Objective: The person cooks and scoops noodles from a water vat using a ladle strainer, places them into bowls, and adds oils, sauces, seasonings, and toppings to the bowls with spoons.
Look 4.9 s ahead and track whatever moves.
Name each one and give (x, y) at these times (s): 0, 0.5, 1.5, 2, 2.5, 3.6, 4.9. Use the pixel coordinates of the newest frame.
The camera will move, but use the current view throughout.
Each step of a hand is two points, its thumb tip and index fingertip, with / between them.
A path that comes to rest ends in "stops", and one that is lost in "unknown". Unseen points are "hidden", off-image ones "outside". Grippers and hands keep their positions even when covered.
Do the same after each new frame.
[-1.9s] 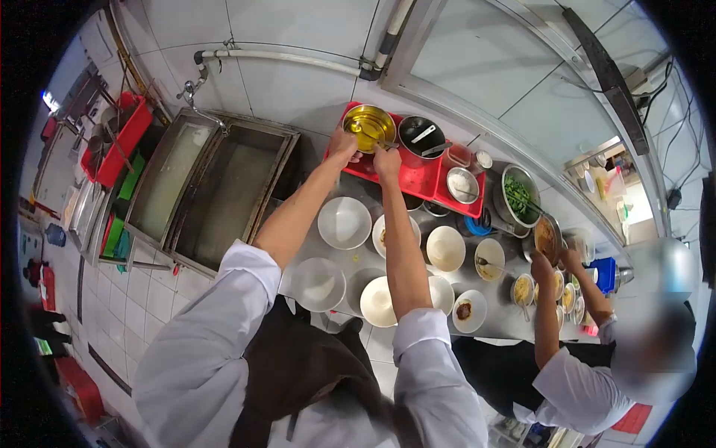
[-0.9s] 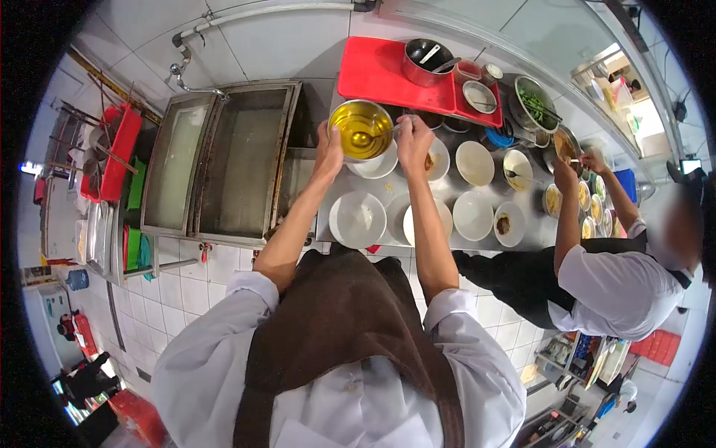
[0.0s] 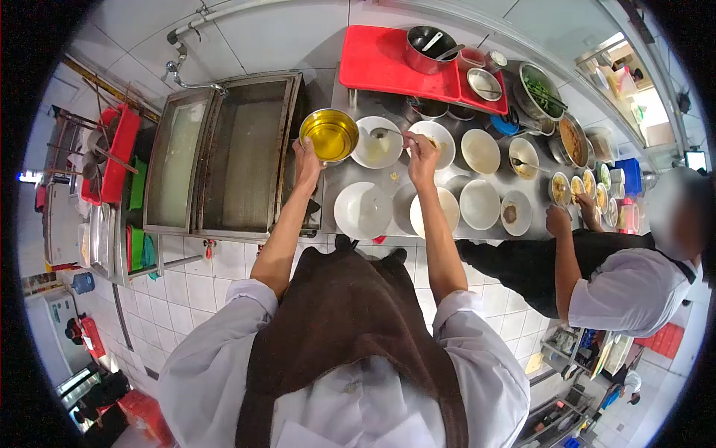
steel bowl of yellow oil: (329, 136) (345, 152) (320, 210) (402, 207) (408, 213) (464, 200) (472, 147)
metal oil spoon: (393, 133) (372, 149) (383, 203) (411, 215) (453, 212) (500, 206) (499, 141)
left hand: (307, 136)/(304, 137) (319, 148)/(312, 146) (295, 207)/(295, 199) (383, 196)/(375, 184) (391, 204)/(381, 194) (453, 190)/(441, 183) (461, 139)/(446, 138)
right hand: (411, 139)/(407, 133) (409, 157)/(403, 152) (405, 215)/(402, 210) (449, 217)/(443, 214) (487, 221)/(481, 218) (532, 214)/(527, 210) (532, 142)/(525, 145)

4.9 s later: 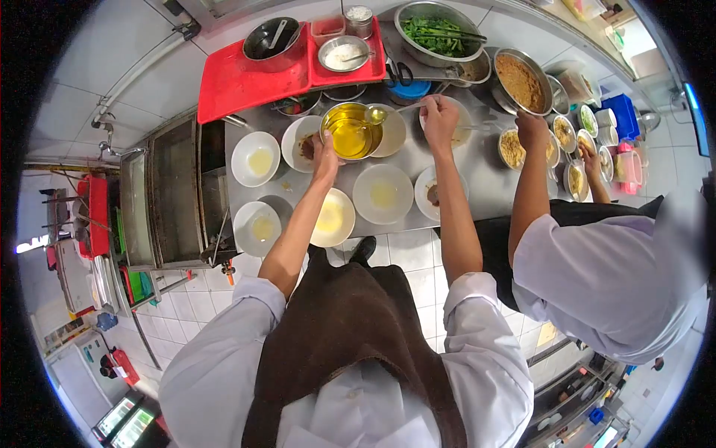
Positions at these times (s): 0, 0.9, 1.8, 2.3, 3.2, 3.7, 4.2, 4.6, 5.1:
steel bowl of yellow oil: (351, 131) (243, 147) (231, 77) stops
metal oil spoon: (394, 111) (385, 113) (236, 79) stops
steel pot of dark sauce: (275, 44) (275, 44) (283, 38) (288, 34) (242, 205) (230, 204) (233, 189) (220, 174) (212, 172)
small metal sauce ladle: hidden (278, 41) (300, 38) (305, 30) (233, 142) (205, 217) (228, 188) (227, 160) (251, 157)
flat-handled metal spoon: (277, 34) (277, 34) (278, 34) (277, 27) (232, 208) (217, 211) (240, 186) (227, 160) (218, 156)
left hand: (326, 129)/(322, 130) (213, 149)/(229, 144) (213, 86)/(212, 81) (196, 89)/(188, 76) (221, 215)/(228, 197) (208, 224)/(211, 205) (212, 208)/(211, 192) (202, 193)/(203, 180) (197, 191)/(197, 183)
right hand: (427, 101)/(421, 106) (402, 123)/(400, 118) (291, 47)/(308, 45) (309, 39)/(307, 40) (231, 193)/(226, 190) (215, 192)/(214, 188) (244, 166)/(249, 176) (250, 140)/(251, 150) (266, 150)/(266, 150)

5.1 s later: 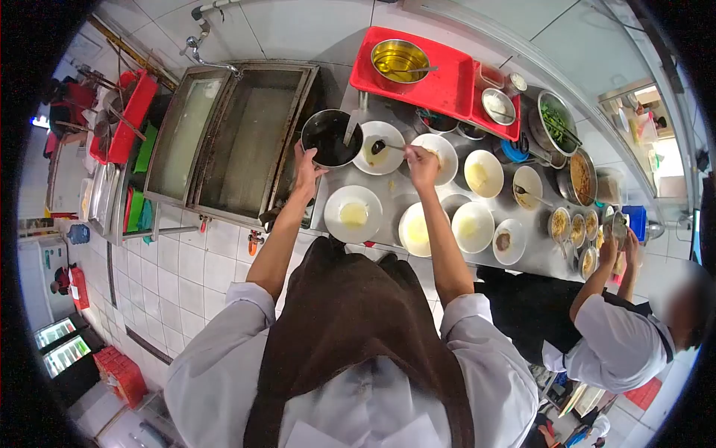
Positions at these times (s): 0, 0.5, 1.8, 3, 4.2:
steel pot of dark sauce: (331, 138) (394, 139) (469, 163) (480, 201) (427, 218)
small metal sauce ladle: (392, 147) (421, 149) (517, 176) (505, 201) (453, 226)
flat-handled metal spoon: (351, 127) (418, 130) (485, 163) (485, 215) (435, 232)
left hand: (315, 149)/(306, 139) (377, 147)/(369, 132) (457, 167)/(446, 151) (464, 203)/(459, 181) (410, 223)/(404, 199)
right hand: (409, 149)/(406, 148) (440, 158)/(437, 155) (529, 193)/(527, 189) (532, 205)/(530, 210) (472, 235)/(471, 241)

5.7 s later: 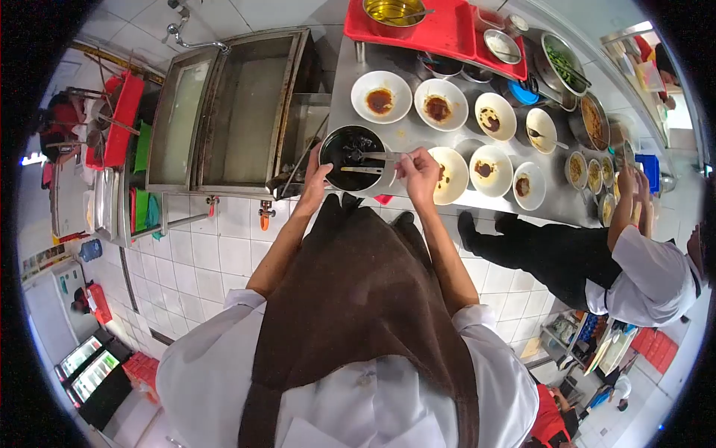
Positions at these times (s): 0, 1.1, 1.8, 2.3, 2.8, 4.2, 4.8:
steel pot of dark sauce: (352, 159) (345, 125) (457, 33) (448, 8) stops
small metal sauce ladle: (375, 156) (413, 121) (474, 41) (462, 13) stops
flat-handled metal spoon: (361, 170) (358, 138) (476, 37) (463, 10) stops
small steel bowl of white seasoning: (502, 46) (502, 46) (502, 46) (502, 46) (496, 48) (365, 94) (349, 95)
small metal seasoning spoon: (508, 54) (508, 54) (508, 54) (508, 54) (504, 57) (379, 97) (392, 86)
left hand: (328, 165)/(323, 143) (319, 130)/(319, 114) (437, 30)/(427, 32) (449, 36)/(436, 33) (456, 70)/(455, 64) (350, 100)/(342, 86) (337, 102)/(327, 87)
right hand: (402, 156)/(405, 163) (445, 144)/(444, 146) (489, 48)/(488, 57) (472, 15)/(469, 23) (509, 64)/(512, 68) (396, 92)/(398, 92) (403, 88)/(406, 89)

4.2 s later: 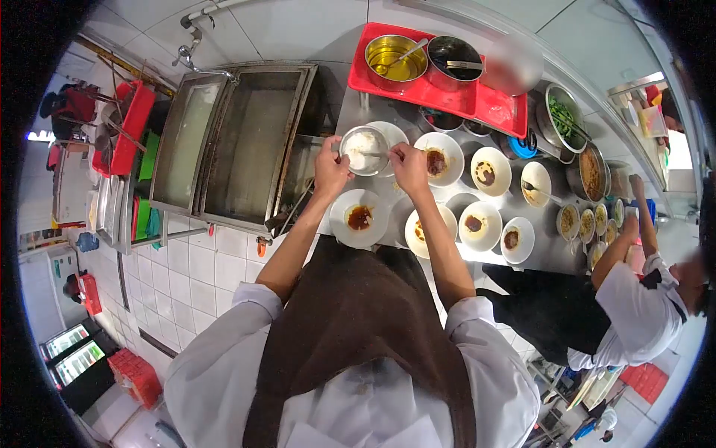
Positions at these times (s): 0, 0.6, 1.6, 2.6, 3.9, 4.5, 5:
small steel bowl of white seasoning: (364, 150) (348, 148) (403, 152) (488, 163) (460, 204) (409, 205) (367, 204)
small metal seasoning spoon: (376, 155) (389, 147) (421, 159) (494, 171) (495, 232) (447, 234) (376, 212)
left hand: (348, 157)/(342, 141) (336, 155)/(328, 139) (390, 158)/(385, 140) (479, 163)/(476, 147) (448, 204)/(450, 187) (394, 207)/(394, 190) (349, 208)/(347, 190)
right hand: (393, 152)/(395, 152) (400, 151)/(402, 151) (435, 163)/(437, 165) (511, 178)/(510, 181) (509, 241)/(508, 245) (466, 240)/(467, 244) (397, 216)/(400, 217)

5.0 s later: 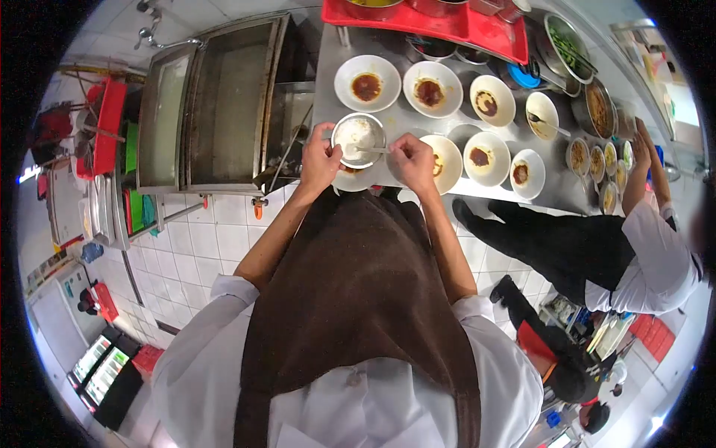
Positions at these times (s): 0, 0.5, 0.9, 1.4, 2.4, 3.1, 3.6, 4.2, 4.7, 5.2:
small steel bowl of white seasoning: (358, 140) (316, 131) (462, 68) (496, 29) stops
small metal seasoning spoon: (370, 149) (383, 138) (475, 84) (504, 39) stops
metal pepper shaker: (515, 9) (515, 9) (515, 9) (526, 2) (384, 90) (521, 112) (513, 112) (515, 179) (508, 183) (421, 177)
left hand: (339, 146)/(334, 128) (298, 140)/(291, 121) (442, 69)/(438, 49) (489, 27)/(479, 16) (374, 72)/(398, 71) (521, 93)/(526, 103) (513, 95)/(520, 105) (526, 162)/(523, 170) (511, 165)/(516, 177) (424, 168)/(434, 175)
right hand: (394, 149)/(396, 150) (400, 142)/(403, 143) (515, 54)/(527, 55) (515, 3)/outside (368, 109)/(392, 66) (549, 157)/(574, 149) (523, 134)/(542, 113) (561, 209)/(576, 200) (506, 200)/(530, 177) (476, 197)/(489, 180)

